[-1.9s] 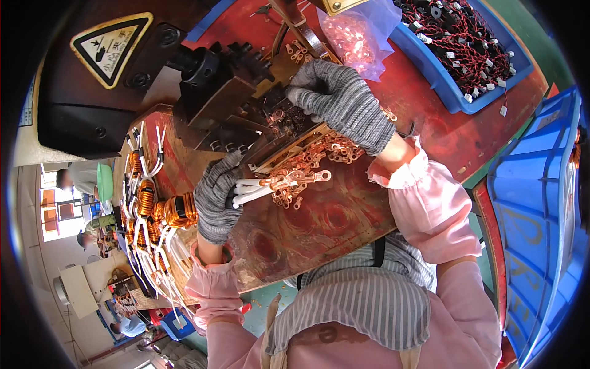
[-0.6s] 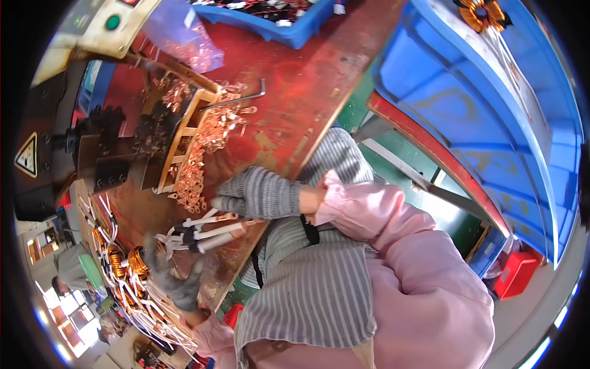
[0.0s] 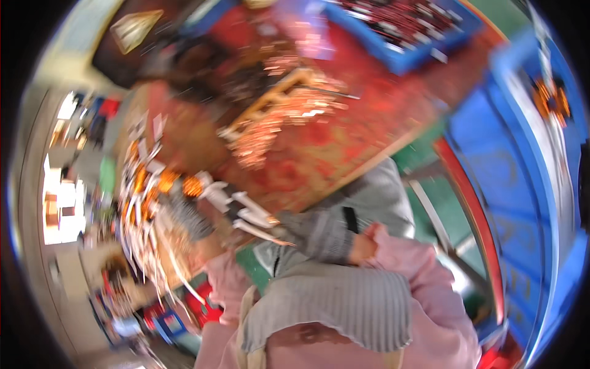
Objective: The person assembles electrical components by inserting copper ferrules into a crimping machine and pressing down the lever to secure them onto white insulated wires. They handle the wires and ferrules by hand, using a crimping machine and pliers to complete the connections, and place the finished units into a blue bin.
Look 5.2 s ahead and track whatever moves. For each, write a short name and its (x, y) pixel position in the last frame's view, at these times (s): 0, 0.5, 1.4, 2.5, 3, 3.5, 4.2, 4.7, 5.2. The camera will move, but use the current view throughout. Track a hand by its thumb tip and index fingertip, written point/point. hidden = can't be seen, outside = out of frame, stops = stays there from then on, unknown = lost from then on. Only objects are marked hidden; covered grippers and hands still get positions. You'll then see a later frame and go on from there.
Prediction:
copper toroidal coil with white leads: (187, 185) (140, 213) (113, 268) (154, 198) (154, 193) stops
copper ring terminal: hidden hidden hidden hidden hidden hidden (273, 120) (259, 129) (252, 123)
left hand: (176, 183)/(171, 175) (136, 240)/(118, 221) (157, 258)/(146, 258) (237, 179)/(237, 153) (238, 153)/(239, 142) (244, 160)/(248, 146) (248, 145)/(248, 129) (248, 143)/(248, 128) (225, 150)/(232, 136)
right hand: (283, 237)/(280, 222) (280, 246)/(282, 236) unknown

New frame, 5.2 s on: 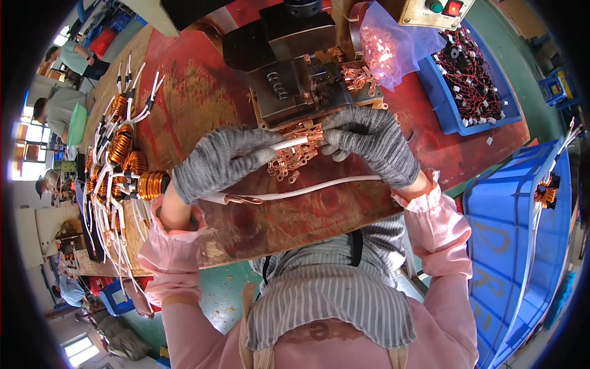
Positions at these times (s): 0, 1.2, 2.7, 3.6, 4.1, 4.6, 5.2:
copper toroidal coil with white leads: (153, 185) (162, 176) (145, 188) (146, 188) (148, 187) (160, 188) (153, 192)
copper ring terminal: (315, 136) (304, 89) (274, 123) (209, 151) stops
copper ring terminal: hidden hidden hidden (341, 157) (351, 172) (361, 188) (354, 184)
left hand: (268, 155)/(276, 137) (247, 118)/(249, 104) (225, 141)/(233, 124) (339, 218)/(350, 194) (352, 217)/(366, 196) (341, 193)/(344, 183) (336, 194)/(344, 179)
right hand: (334, 133)/(326, 125) (314, 83)/(314, 76) (346, 188)/(333, 169) (350, 169)/(347, 155) (346, 163)/(339, 153) (371, 191)/(364, 184) (364, 186)/(357, 180)

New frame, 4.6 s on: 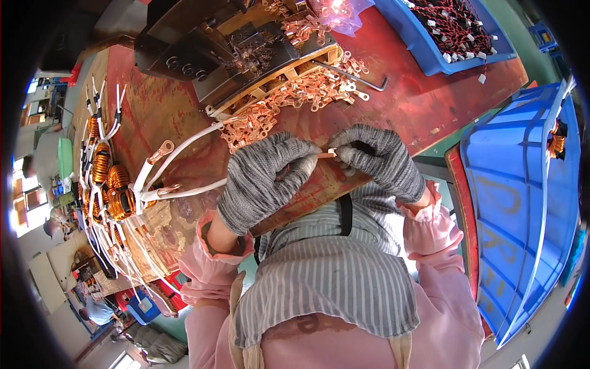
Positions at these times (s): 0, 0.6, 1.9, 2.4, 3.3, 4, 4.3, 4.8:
copper toroidal coil with white leads: (121, 203) (119, 206) (130, 240) (132, 219) (118, 228) (122, 224) stops
copper ring terminal: (162, 150) (162, 150) (118, 155) (124, 127) (127, 139) stops
copper ring terminal: (332, 152) (322, 149) (305, 142) (295, 106) (271, 73) (251, 67) (243, 63) (244, 64)
left hand: (307, 162)/(310, 150) (305, 163)/(311, 145) (139, 247)/(117, 230) (142, 219)/(123, 206) (203, 115)/(206, 90) (195, 113)/(195, 97) (193, 116)/(190, 96) (193, 117)/(189, 99)
right hand: (344, 154)/(336, 148) (334, 150)/(326, 144) (300, 147)/(293, 143) (292, 108)/(285, 103) (264, 70)/(258, 60) (256, 50)/(251, 46) (249, 50)/(246, 44) (266, 29)/(271, 22)

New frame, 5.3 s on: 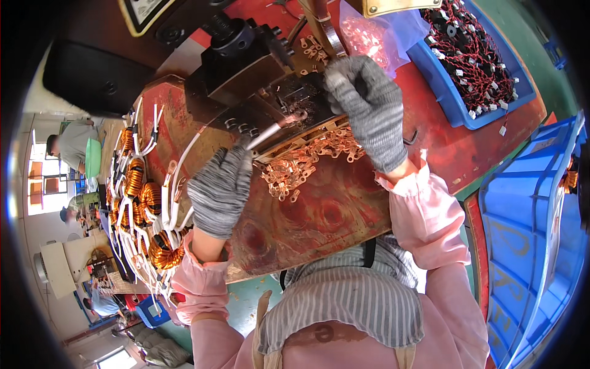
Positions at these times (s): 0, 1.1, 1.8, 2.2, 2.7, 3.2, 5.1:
copper toroidal coil with white leads: (166, 249) (174, 257) (160, 267) (162, 265) (158, 267) (182, 238) (161, 277)
copper ring terminal: (171, 169) (213, 198) hidden hidden hidden hidden (227, 237)
copper ring terminal: (293, 118) hidden hidden hidden (359, 263) (359, 263) hidden
left hand: (245, 159)/(243, 140) (173, 244)/(167, 239) (230, 212)/(227, 195) (233, 209)/(227, 195) (258, 212)/(257, 193) (314, 210)/(305, 196) (216, 179)/(229, 164)
right hand: (330, 77)/(328, 79) (368, 252)/(372, 257) (365, 246)/(364, 251) (367, 242)/(367, 250) (399, 218)/(395, 218) (70, 71)/(94, 56) (336, 219)/(348, 184)

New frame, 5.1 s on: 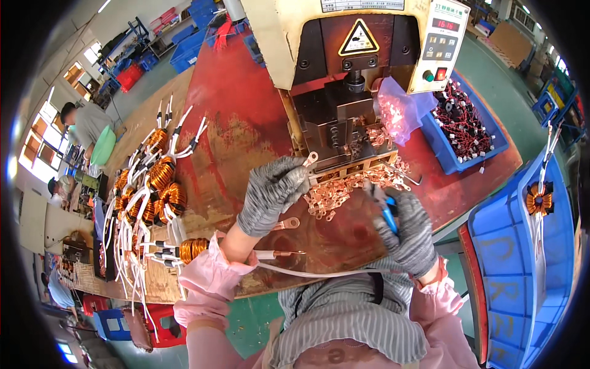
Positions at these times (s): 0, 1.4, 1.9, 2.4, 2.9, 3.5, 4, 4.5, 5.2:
copper toroidal coil with white leads: (195, 251) (201, 247) (203, 247) (206, 247) (206, 248) (207, 248) (208, 246) stops
blue-handled cutting pliers: (384, 207) (337, 206) (342, 201) (346, 205) (349, 210) (351, 213) (410, 193) (358, 215) (348, 214)
left hand: (302, 168)/(308, 165) (314, 182)/(316, 168) (312, 185)/(315, 167) (314, 188)/(320, 173) (311, 198)/(324, 172) (320, 206)/(333, 186) (322, 190)/(322, 176) (317, 188)/(322, 171) (316, 192)/(325, 176)
right hand: (378, 218)/(388, 192) (327, 227)/(330, 212) (337, 217)/(347, 192) (341, 225)/(349, 201) (346, 235)/(346, 214) (348, 226)/(348, 210) (396, 200)/(401, 188) (356, 235)/(360, 222) (349, 237)/(357, 205)

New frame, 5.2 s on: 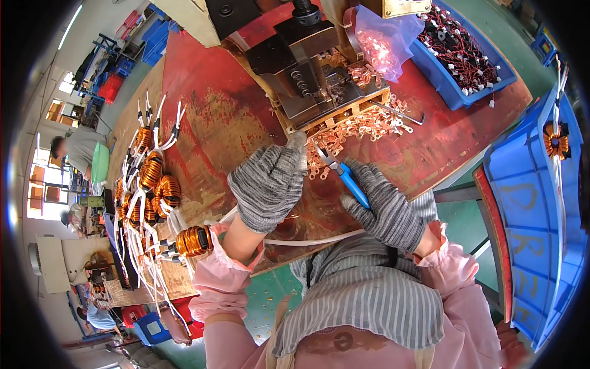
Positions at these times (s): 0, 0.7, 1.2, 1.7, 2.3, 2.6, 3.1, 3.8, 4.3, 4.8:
blue-handled cutting pliers: (341, 172) (336, 171) (337, 170) (336, 169) (334, 166) (332, 167) (337, 151) (328, 146) (327, 149) (324, 146)
left hand: (296, 153)/(301, 133) (296, 154)/(299, 133) (298, 152)/(301, 131) (296, 150)/(296, 132) (291, 150)/(290, 134) (292, 148)/(293, 132) (286, 142)/(287, 130) (285, 135)/(290, 136) (272, 135)/(283, 141) (274, 134)/(283, 144)
right hand: (346, 198)/(350, 159) (342, 199)/(346, 165) (342, 196)/(348, 163) (340, 191)/(345, 166) (341, 190)/(347, 160) (338, 192)/(345, 169) (345, 171)/(360, 129) (337, 161)/(358, 120) (323, 174)/(340, 143) (329, 163)/(352, 124)

